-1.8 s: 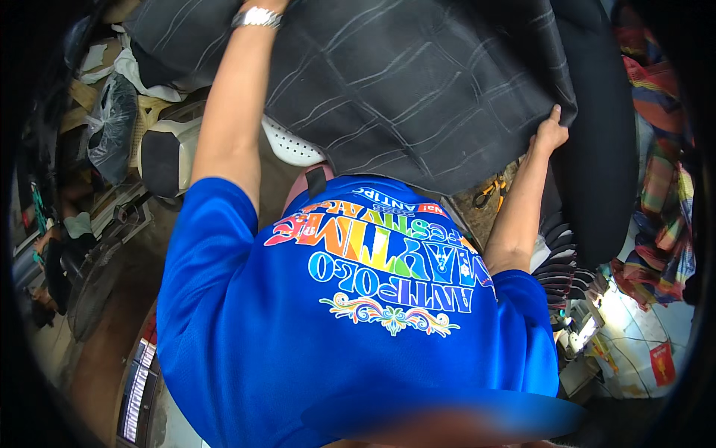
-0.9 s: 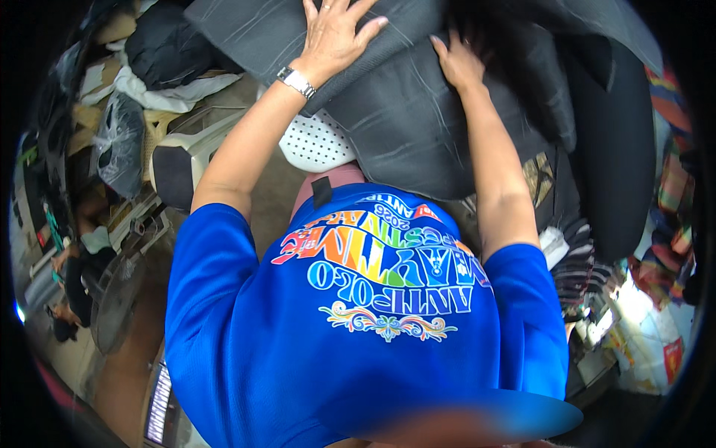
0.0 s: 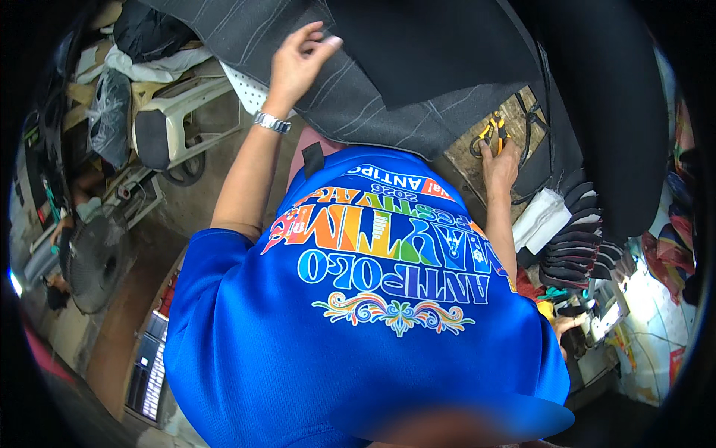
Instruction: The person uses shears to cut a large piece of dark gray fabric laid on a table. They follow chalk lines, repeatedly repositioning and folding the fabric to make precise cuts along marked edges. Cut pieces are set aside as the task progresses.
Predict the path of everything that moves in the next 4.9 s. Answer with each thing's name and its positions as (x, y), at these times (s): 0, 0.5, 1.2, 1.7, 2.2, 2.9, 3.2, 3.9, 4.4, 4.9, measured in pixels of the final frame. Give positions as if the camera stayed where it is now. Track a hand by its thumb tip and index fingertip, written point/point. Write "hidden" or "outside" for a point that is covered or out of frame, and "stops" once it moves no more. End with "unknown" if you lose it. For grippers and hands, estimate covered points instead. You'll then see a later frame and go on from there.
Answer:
dark gray chalk-marked fabric: (369, 62) (414, 73) (397, 60) (403, 28) (425, 30) (372, 27) (386, 34) (410, 50) (414, 84) (420, 116)
yellow and black shears: (494, 128) (507, 160) outside outside (489, 27) (489, 82) (487, 109) outside (502, 116) (496, 197)
left hand: (335, 39)/(321, 25) outside (373, 110)/(380, 96) (358, 15)/outside outside (446, 14)/outside outside (372, 119)/(353, 122) (371, 151)/(362, 128) (353, 166)/(351, 149)
right hand: (488, 145)/(506, 139) (498, 188)/(506, 177) (481, 14)/(496, 15) (489, 13)/(502, 10) (498, 18)/(514, 17) (498, 30)/(514, 23) (498, 137)/(508, 132) (499, 14)/(501, 16) (506, 139)/(498, 133) (507, 213)/(498, 213)

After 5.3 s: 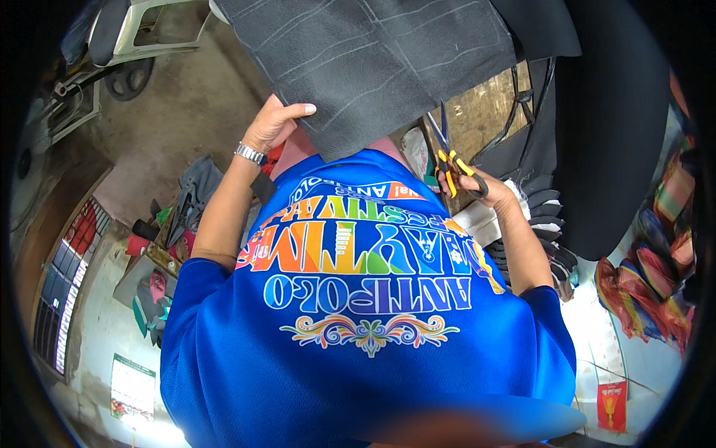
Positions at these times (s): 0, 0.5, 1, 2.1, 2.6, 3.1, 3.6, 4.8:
dark gray chalk-marked fabric: (392, 56) (387, 57) (391, 58) (385, 46) (382, 36) (374, 30) (365, 21) (363, 3)
yellow and black shears: (449, 156) (446, 139) (446, 137) (432, 106) (426, 85) (410, 70) (399, 49) (382, 35)
left hand: (311, 105)/(314, 77) (318, 111)/(322, 85) (317, 112)/(321, 88) (316, 120)/(320, 89) (314, 122)/(318, 90) (312, 125)/(316, 95) (312, 125)/(318, 100) (298, 109)/(295, 81)
right hand: (463, 180)/(439, 178) (460, 160)/(450, 172) (454, 160)/(459, 172) (438, 129)/(445, 139) (433, 108)/(441, 119) (417, 91)/(429, 108) (399, 69)/(412, 85) (390, 54)/(401, 74)

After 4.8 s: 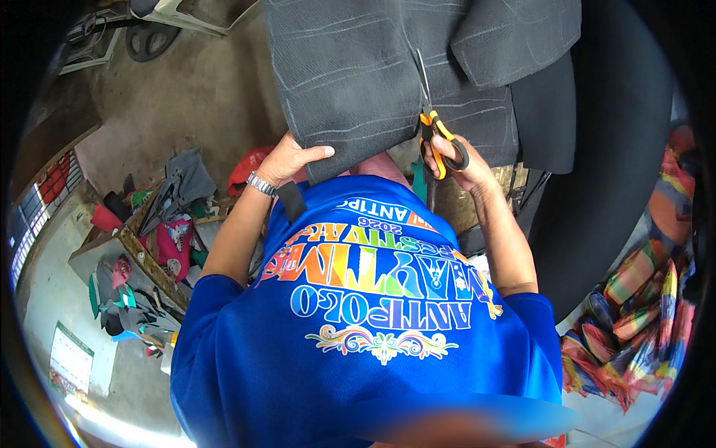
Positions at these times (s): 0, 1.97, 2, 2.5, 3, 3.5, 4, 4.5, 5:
dark gray chalk-marked fabric: (420, 73) (417, 26) (417, 25) (417, 22) (420, 5) outside outside outside outside
yellow and black shears: (428, 115) (421, 80) (422, 82) (419, 78) (409, 45) (414, 45) (409, 44) (403, 24) (400, 22)
left hand: (327, 154)/(331, 123) (302, 93)/(312, 67) (303, 94)/(312, 68) (295, 94)/(303, 65) (296, 96)/(304, 75) (281, 51)/(294, 32) (277, 62)/(288, 33) (279, 64)/(290, 39) (278, 71)/(288, 45)
right hand: (432, 138)/(430, 154) (418, 106)/(422, 117) (416, 108)/(422, 118) (418, 103)/(415, 114) (407, 66)/(407, 87) (413, 63)/(400, 84) (406, 66)/(410, 85) (401, 42)/(404, 67) (400, 39)/(398, 68)

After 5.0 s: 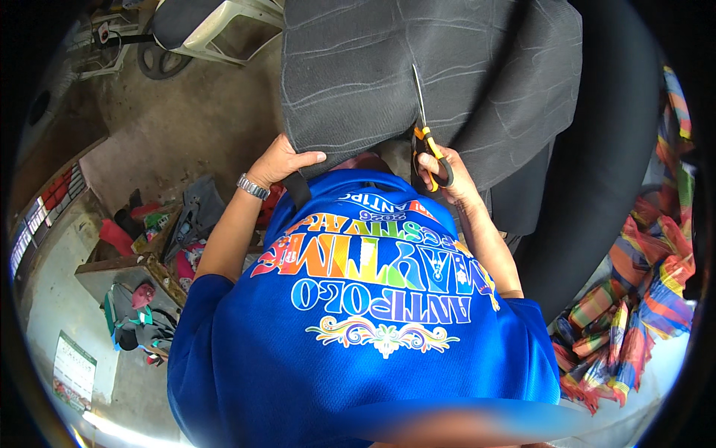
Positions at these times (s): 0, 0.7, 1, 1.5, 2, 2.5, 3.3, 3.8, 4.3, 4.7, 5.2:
dark gray chalk-marked fabric: (436, 81) (434, 80) (431, 76) (432, 67) (429, 69) (431, 60) (423, 49) (421, 37) (421, 38) (416, 30) (418, 36)
yellow and black shears: (422, 130) (425, 130) (422, 110) (419, 109) (409, 106) (414, 102) (403, 78) (400, 61) (397, 55) (395, 44) (390, 47)
left hand: (320, 159)/(327, 131) (316, 159)/(321, 131) (315, 162)/(320, 131) (303, 117)/(312, 91) (293, 117)/(297, 88) (303, 112)/(302, 81) (305, 123)/(301, 91) (297, 99)/(300, 68) (299, 107)/(300, 76) (234, 75)/(286, 63) (279, 63)/(282, 40)
right hand: (422, 155)/(415, 165) (422, 155)/(420, 161) (427, 134)/(425, 148) (421, 130)/(423, 147) (422, 132)/(409, 143) (420, 129)/(413, 139) (406, 99)/(404, 117) (400, 79)/(398, 105) (398, 72)/(403, 96) (401, 61)/(410, 84) (398, 65)/(404, 89)

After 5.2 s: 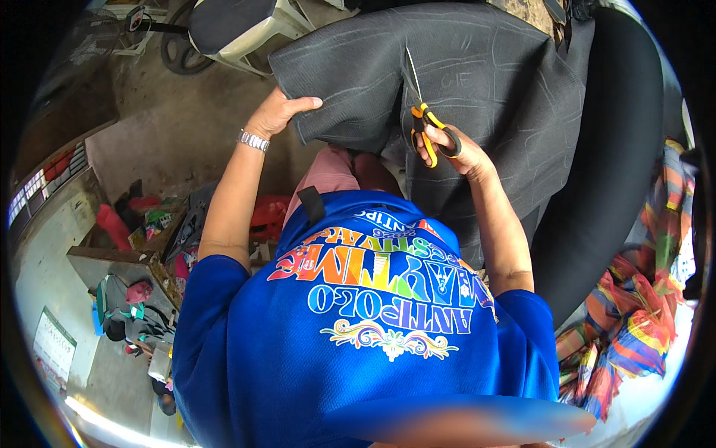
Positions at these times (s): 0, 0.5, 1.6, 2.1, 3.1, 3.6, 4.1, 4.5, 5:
dark gray chalk-marked fabric: (445, 99) (443, 100) (447, 97) (453, 102) (505, 124) (492, 135) (483, 128) (492, 132) (496, 127)
yellow and black shears: (421, 109) (417, 99) (422, 112) (431, 125) (616, 165) (543, 109) (493, 170) (478, 168) (481, 154)
left hand: (316, 101)/(319, 77) (312, 95)/(315, 73) (326, 118)/(326, 97) (322, 121)/(318, 98) (397, 150)/(400, 125) (405, 155)/(401, 142) (391, 120)/(391, 110) (394, 122)/(396, 113) (401, 146)/(404, 119)
right hand: (426, 129)/(425, 148) (418, 118)/(417, 131) (429, 138)/(421, 147) (423, 155)/(430, 155) (597, 159)/(606, 173) (533, 124)/(547, 129) (492, 192)/(481, 195) (476, 189)/(466, 195) (483, 175)/(464, 178)

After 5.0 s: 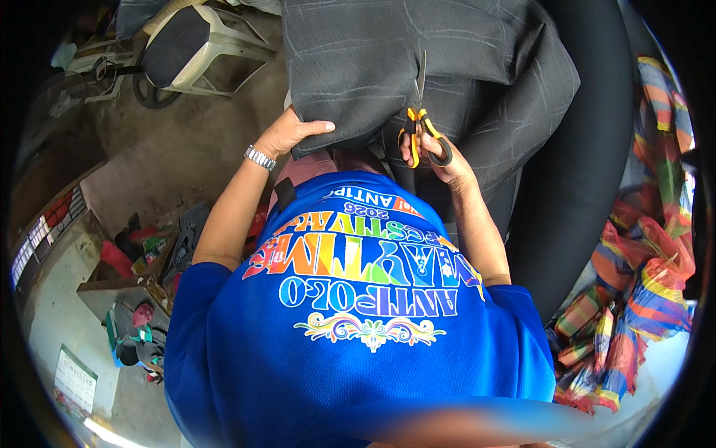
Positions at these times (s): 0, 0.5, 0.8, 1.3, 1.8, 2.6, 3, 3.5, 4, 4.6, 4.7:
dark gray chalk-marked fabric: (431, 84) (429, 75) (428, 75) (427, 78) (428, 75) (424, 70) (426, 63) (429, 51) (429, 52) (404, 60) (405, 64)
yellow and black shears: (417, 114) (414, 117) (408, 106) (407, 100) (413, 98) (416, 84) (413, 69) (408, 55) (401, 49) (420, 109) (425, 126)
left hand: (332, 126)/(334, 101) (323, 120)/(323, 94) (319, 123)/(320, 95) (316, 127)/(316, 101) (318, 135)/(320, 106) (320, 143)/(320, 115) (320, 143)/(322, 119) (319, 126)/(323, 105) (318, 144)/(324, 120) (230, 73)/(287, 68) (255, 58)/(289, 58)
right hand: (421, 134)/(407, 145) (407, 137)/(405, 148) (412, 123)/(402, 144) (408, 117)/(396, 136) (408, 115)/(404, 133) (419, 97)/(419, 122) (420, 78)/(417, 102) (412, 60)/(412, 88) (406, 54)/(406, 86) (412, 136)/(418, 142) (417, 153)/(420, 154)

